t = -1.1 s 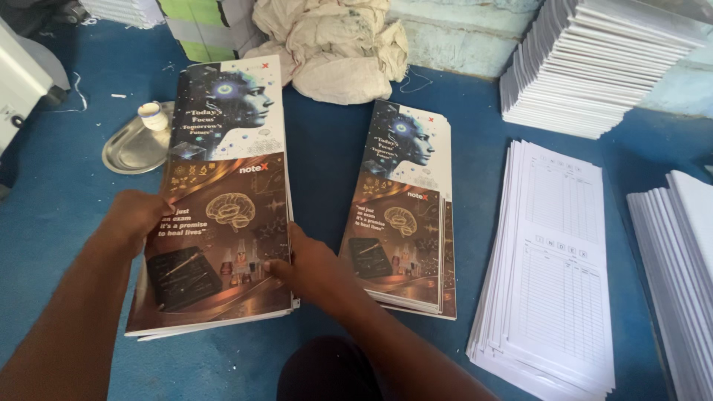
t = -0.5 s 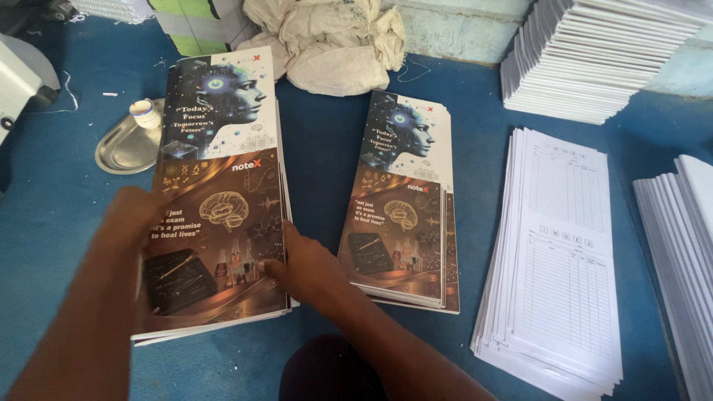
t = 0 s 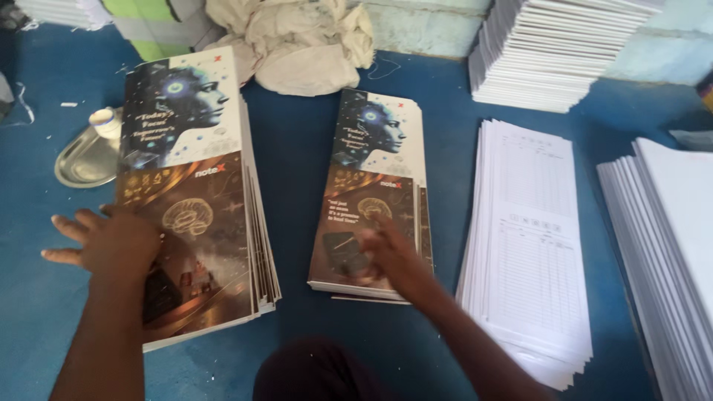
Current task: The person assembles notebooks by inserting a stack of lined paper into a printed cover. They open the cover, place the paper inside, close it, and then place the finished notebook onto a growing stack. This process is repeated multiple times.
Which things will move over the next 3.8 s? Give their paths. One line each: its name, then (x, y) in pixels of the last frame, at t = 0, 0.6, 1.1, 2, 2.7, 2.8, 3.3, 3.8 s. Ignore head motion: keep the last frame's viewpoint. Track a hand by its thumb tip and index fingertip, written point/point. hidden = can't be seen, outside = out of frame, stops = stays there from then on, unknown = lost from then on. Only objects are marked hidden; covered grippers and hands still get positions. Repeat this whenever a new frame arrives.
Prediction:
notebook with printed noteX cover: (185, 184) (160, 176) stops
left hand: (143, 210)/(95, 197) (188, 170)/(163, 135) (400, 234)/(414, 204) (438, 350)/(449, 316) (425, 331)/(434, 312) (424, 328)/(433, 312) (418, 330)/(434, 314) (454, 340)/(463, 317)
right hand: (367, 235)/(372, 214) (499, 279)/(504, 264) (523, 318)/(537, 306) (502, 332)/(535, 320) (498, 321)/(504, 324) (499, 324)/(504, 333) (499, 327)/(505, 344) (510, 322)/(505, 330)

